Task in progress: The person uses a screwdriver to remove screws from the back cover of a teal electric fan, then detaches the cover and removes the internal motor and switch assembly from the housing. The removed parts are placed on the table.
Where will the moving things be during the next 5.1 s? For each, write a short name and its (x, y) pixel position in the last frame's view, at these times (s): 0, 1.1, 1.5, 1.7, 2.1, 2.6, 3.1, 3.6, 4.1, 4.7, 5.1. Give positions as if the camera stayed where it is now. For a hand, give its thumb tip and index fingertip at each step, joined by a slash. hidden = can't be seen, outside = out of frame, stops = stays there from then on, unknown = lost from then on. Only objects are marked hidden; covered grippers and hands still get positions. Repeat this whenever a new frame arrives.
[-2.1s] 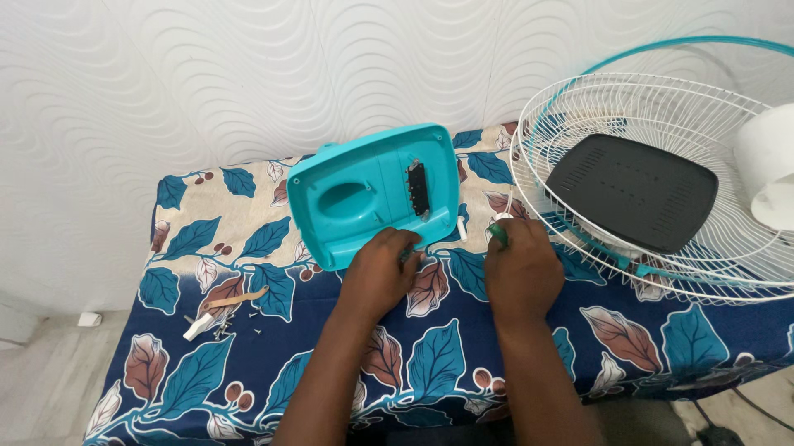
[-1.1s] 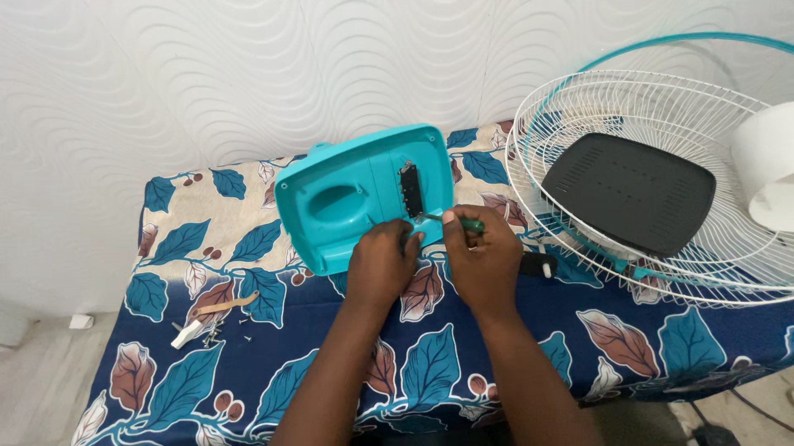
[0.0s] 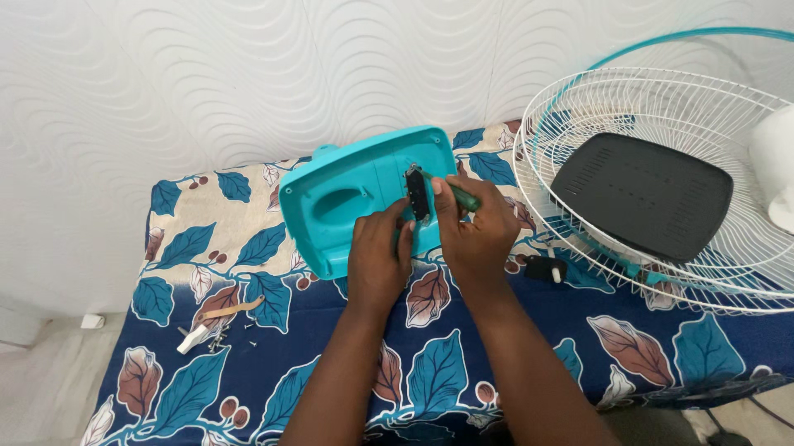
green-handled screwdriver: (455, 193) (448, 193) (435, 212) (439, 213) (437, 213) (440, 211) (435, 205) (441, 199) (439, 201) (437, 205) (446, 210)
right hand: (436, 181)/(450, 180) (428, 190)/(443, 186) (423, 206)/(427, 193) (423, 204)/(426, 192) (425, 205)/(430, 198) (422, 199)/(443, 210) (424, 208)/(435, 193) (427, 201)/(441, 188) (427, 203)/(441, 190) (425, 206)/(431, 189) (422, 197)/(433, 189)

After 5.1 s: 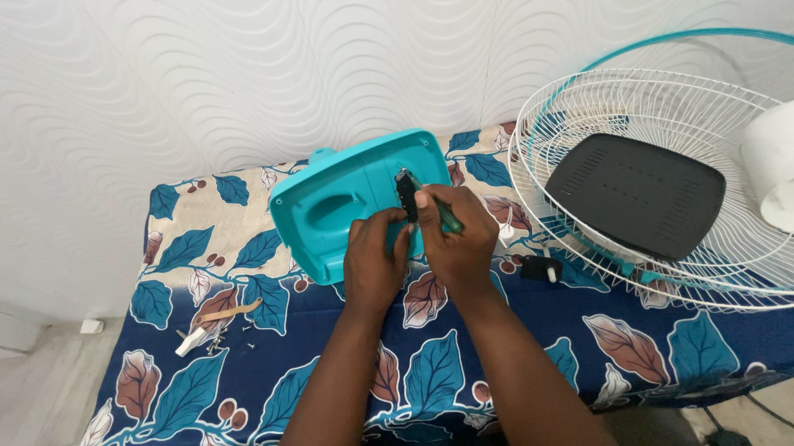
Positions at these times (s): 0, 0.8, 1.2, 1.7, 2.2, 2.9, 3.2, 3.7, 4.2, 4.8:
left hand: (411, 230)/(401, 213) (413, 231)/(401, 213) (411, 231)/(401, 214) (410, 230)/(396, 209) (408, 232)/(391, 202) stops
right hand: (416, 198)/(427, 190) (421, 196)/(440, 196) (417, 206)/(421, 197) (418, 208)/(424, 201) (419, 209)/(424, 202) (412, 204)/(421, 199) (414, 203)/(419, 200) (413, 209)/(420, 202) (417, 204)/(428, 194) (416, 214)/(413, 199)

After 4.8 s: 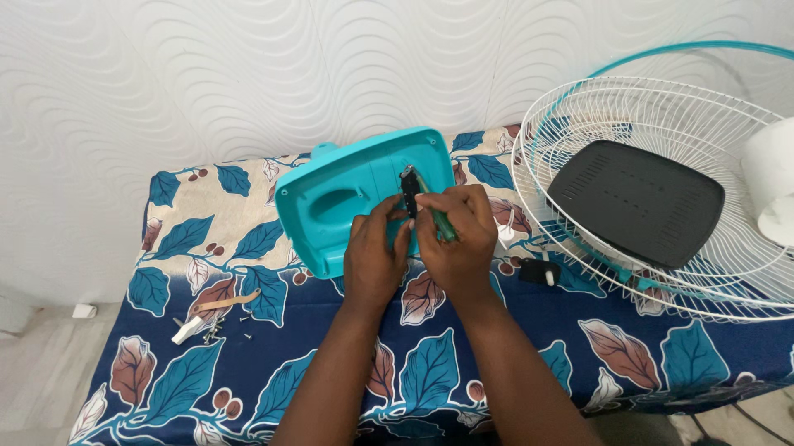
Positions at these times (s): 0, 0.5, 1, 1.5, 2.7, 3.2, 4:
green-handled screwdriver: (438, 214) (443, 210) (452, 202) (441, 207) (445, 203) (439, 210) (438, 213)
right hand: (424, 210)/(421, 195) (421, 200)/(436, 192) (433, 190)/(436, 178) (423, 197)/(427, 183) (420, 199)/(431, 183) (419, 201)/(433, 191) (422, 208)/(430, 200)

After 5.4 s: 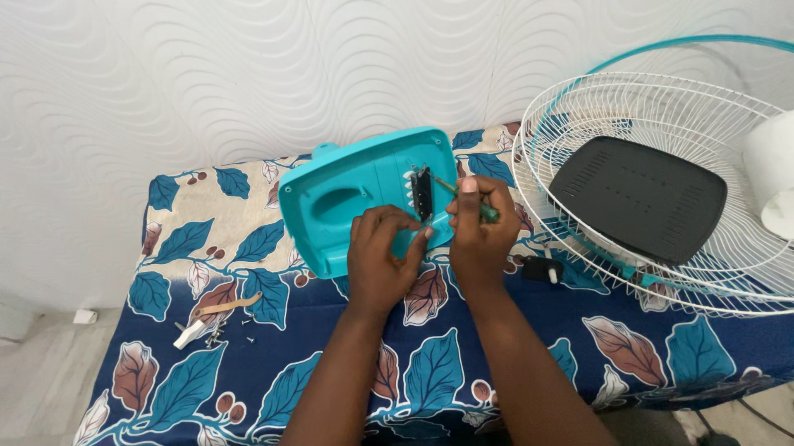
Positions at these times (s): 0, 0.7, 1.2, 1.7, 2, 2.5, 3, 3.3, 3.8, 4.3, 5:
green-handled screwdriver: (469, 201) (441, 211) (447, 211) (452, 211) (468, 209) (488, 250) (504, 254) (523, 244) (471, 235) (415, 225) (437, 219)
black switch assembly with white buttons: (422, 195) (424, 189) (427, 192) (430, 197) (438, 187) (466, 219) (476, 232) (491, 232) (496, 252) stops
left hand: (428, 235)/(414, 227) (440, 279)/(440, 259) (438, 276)/(439, 261) (437, 270)/(437, 256) (432, 259)/(434, 245) (435, 255)/(437, 230) (437, 260)/(438, 241) (441, 264)/(436, 247) (438, 261)/(435, 246) (425, 257)/(423, 238) (411, 245)/(415, 230)
right hand: (468, 184)/(461, 189) (420, 198)/(435, 179) (420, 206)/(437, 181) (427, 209)/(441, 188) (437, 204)/(451, 184) (470, 223)/(469, 224) (488, 239)/(494, 237) (505, 234)/(515, 231) (491, 225)/(503, 216) (392, 218)/(400, 211) (419, 203)/(415, 219)

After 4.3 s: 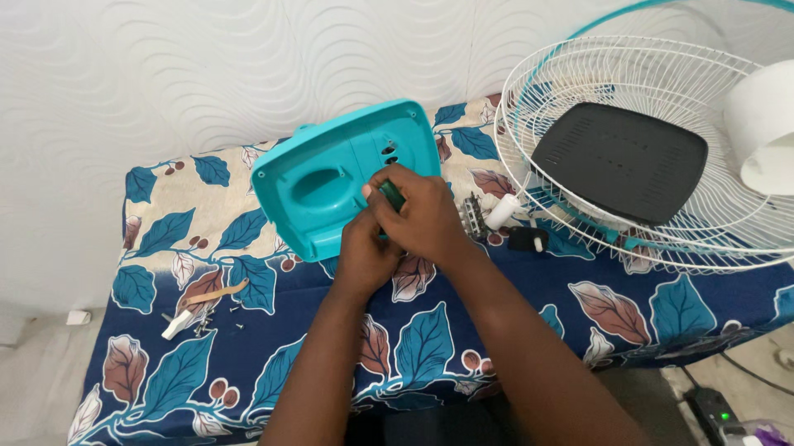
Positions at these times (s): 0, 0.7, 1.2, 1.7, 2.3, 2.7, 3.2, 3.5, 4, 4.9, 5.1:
teal fan base housing: (345, 180) (347, 179) (347, 180) (347, 182) (345, 182) (345, 181) (345, 180) (343, 180) (285, 205) (262, 199) (263, 196)
green-handled screwdriver: (392, 197) (414, 190) (418, 188) (416, 188) (417, 187) (419, 186) (425, 183) (444, 179) (402, 202) (370, 235) (376, 227)
left hand: (406, 231)/(403, 211) (391, 219)/(393, 204) (391, 230)/(384, 216) (270, 288)/(264, 276) (227, 283)/(223, 283) (240, 288)/(233, 285) (252, 253)/(235, 246) (292, 230)/(277, 217) (224, 215)/(208, 208) (329, 253)/(236, 176) (346, 249)/(267, 175)
right hand: (368, 191)/(376, 185) (395, 175)/(393, 192) (398, 172)/(395, 194) (397, 173)/(394, 195) (398, 171)/(394, 194) (399, 170)/(395, 192) (406, 165)/(410, 184) (428, 157)/(429, 170) (380, 190)/(380, 195) (340, 242)/(337, 218) (345, 233)/(354, 221)

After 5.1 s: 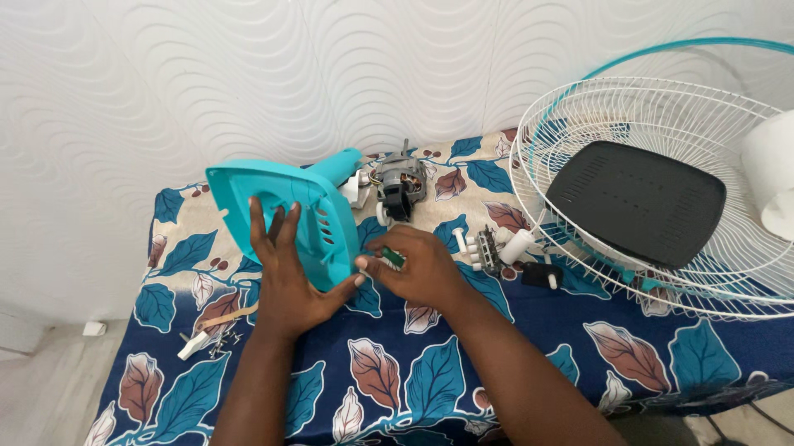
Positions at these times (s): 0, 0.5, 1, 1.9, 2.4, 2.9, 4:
teal fan base housing: (285, 223) (268, 202) (254, 200) (215, 197) (203, 202) (210, 198) (203, 198)
green-handled screwdriver: (391, 256) (422, 221) (416, 222) (417, 220) (438, 212) stops
left hand: (361, 277)/(291, 204) (309, 259)/(289, 237) (287, 241)/(260, 240) (223, 236)/(196, 246) (207, 237)/(176, 249) (217, 235)/(187, 249) (207, 239)/(156, 250)
right hand: (361, 262)/(370, 249) (400, 223)/(411, 207) (391, 227)/(405, 191) (397, 219)/(415, 206) (411, 205)/(431, 200) (410, 205)/(432, 201) (408, 214)/(426, 208)

